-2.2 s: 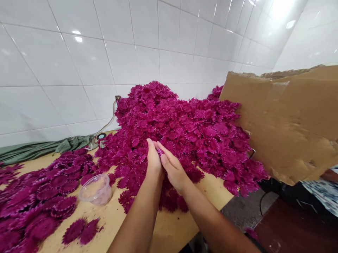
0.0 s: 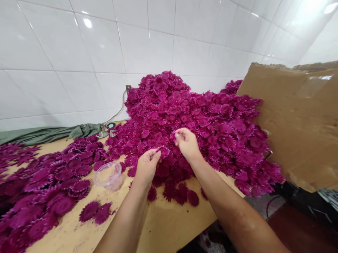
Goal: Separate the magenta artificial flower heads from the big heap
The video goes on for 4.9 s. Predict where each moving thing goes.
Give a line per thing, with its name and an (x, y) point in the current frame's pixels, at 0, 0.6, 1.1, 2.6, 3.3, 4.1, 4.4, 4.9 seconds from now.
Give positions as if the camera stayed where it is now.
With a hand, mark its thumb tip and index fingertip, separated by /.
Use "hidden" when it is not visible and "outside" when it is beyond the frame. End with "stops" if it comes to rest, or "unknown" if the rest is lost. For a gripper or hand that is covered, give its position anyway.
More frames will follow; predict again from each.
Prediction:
stack of magenta flower heads: (163, 152) (161, 152) (158, 152) (159, 153) (160, 153) (163, 157) (165, 157) (167, 159)
magenta flower head: hidden hidden hidden (178, 133) (172, 136) (169, 140) (164, 147) hidden
left hand: (166, 151)/(162, 153) (162, 150)/(160, 155) (161, 152)/(156, 161) (158, 154)/(155, 156) (159, 154)/(156, 156) (162, 159)/(162, 148) (166, 157)/(162, 146) (171, 161)/(170, 159)
right hand: (176, 133)/(175, 133) (159, 153)/(160, 149) (173, 135)/(168, 130) (173, 127)/(183, 126) (169, 136)/(173, 136) (165, 133)/(172, 145) (159, 155)/(160, 152) (168, 165)/(170, 161)

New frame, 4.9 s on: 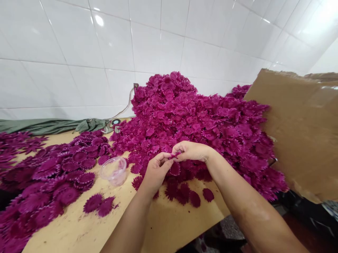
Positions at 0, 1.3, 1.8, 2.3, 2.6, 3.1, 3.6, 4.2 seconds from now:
stack of magenta flower heads: (172, 157) (160, 149) (159, 150) (159, 152) (163, 149) (160, 151) (164, 154) (166, 156)
left hand: (176, 160)/(175, 158) (163, 152)/(153, 142) (160, 152)/(156, 146) (154, 147)/(156, 144) (167, 152)/(160, 144) (159, 150)/(156, 153) (164, 151)/(161, 153) (169, 155)/(168, 151)
right hand: (173, 163)/(175, 160) (162, 148)/(161, 147) (166, 150)/(166, 141) (158, 155)/(165, 155) (162, 150)/(167, 150) (177, 137)/(179, 139) (175, 137)/(178, 137) (175, 137)/(181, 138)

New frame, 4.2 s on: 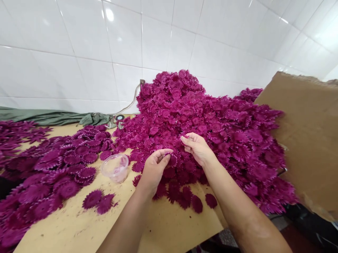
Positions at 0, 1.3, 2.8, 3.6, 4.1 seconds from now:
left hand: (173, 156)/(172, 152) (167, 149)/(167, 158) (172, 156)/(170, 158) (169, 152)/(163, 163) (169, 154)/(165, 158)
right hand: (180, 138)/(186, 139) (165, 156)/(169, 155) (183, 138)/(178, 144) (164, 160)/(164, 154) (191, 131)/(188, 129)

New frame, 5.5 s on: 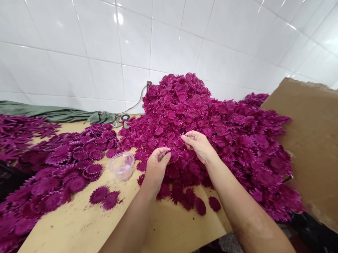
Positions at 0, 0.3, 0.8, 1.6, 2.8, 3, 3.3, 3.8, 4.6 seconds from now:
left hand: (173, 154)/(170, 151) (175, 155)/(172, 149) (174, 153)/(169, 147) (171, 152)/(169, 157) (171, 152)/(167, 150) (170, 153)/(169, 152) (171, 152)/(169, 157) (166, 146)/(167, 156) (167, 151)/(163, 160)
right hand: (179, 137)/(185, 139) (177, 136)/(182, 134) (171, 152)/(174, 150) (170, 147)/(169, 144) (193, 130)/(192, 122) (172, 145)/(171, 140) (171, 158)/(170, 151) (167, 152)/(169, 151) (165, 152)/(166, 151)

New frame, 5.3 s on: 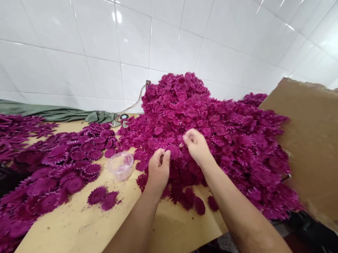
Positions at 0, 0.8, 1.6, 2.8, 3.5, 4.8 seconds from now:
stack of magenta flower heads: (173, 152) (171, 156) (172, 151) (189, 173) (205, 163) (210, 164)
left hand: (171, 151)/(166, 163) (168, 149)/(168, 162) (173, 154)/(168, 164) (161, 135)/(163, 139) (213, 164)/(212, 155) (212, 163)/(213, 162)
right hand: (185, 135)/(188, 138) (168, 162)/(179, 163) (169, 156)/(174, 158) (184, 171)/(191, 179) (206, 154)/(208, 169) (219, 154)/(209, 167)

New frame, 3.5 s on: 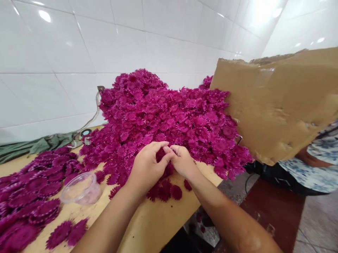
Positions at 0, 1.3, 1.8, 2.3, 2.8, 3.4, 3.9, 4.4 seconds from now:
stack of magenta flower heads: (165, 155) (172, 153) (173, 148) (179, 156) (178, 156) (187, 156) (182, 157) (193, 157)
left hand: (171, 153)/(171, 144) (174, 152)/(176, 150) (165, 135)/(168, 140) (148, 133)/(148, 135) (177, 153)/(180, 157) (149, 129)/(147, 126) (178, 152)/(179, 158) unknown
right hand: (163, 146)/(172, 158) (174, 142)/(173, 156) (171, 148)/(174, 155) (174, 150)/(179, 159) (182, 142)/(179, 155) (181, 151)/(183, 157) (185, 148)/(183, 158) (190, 156)/(190, 159)

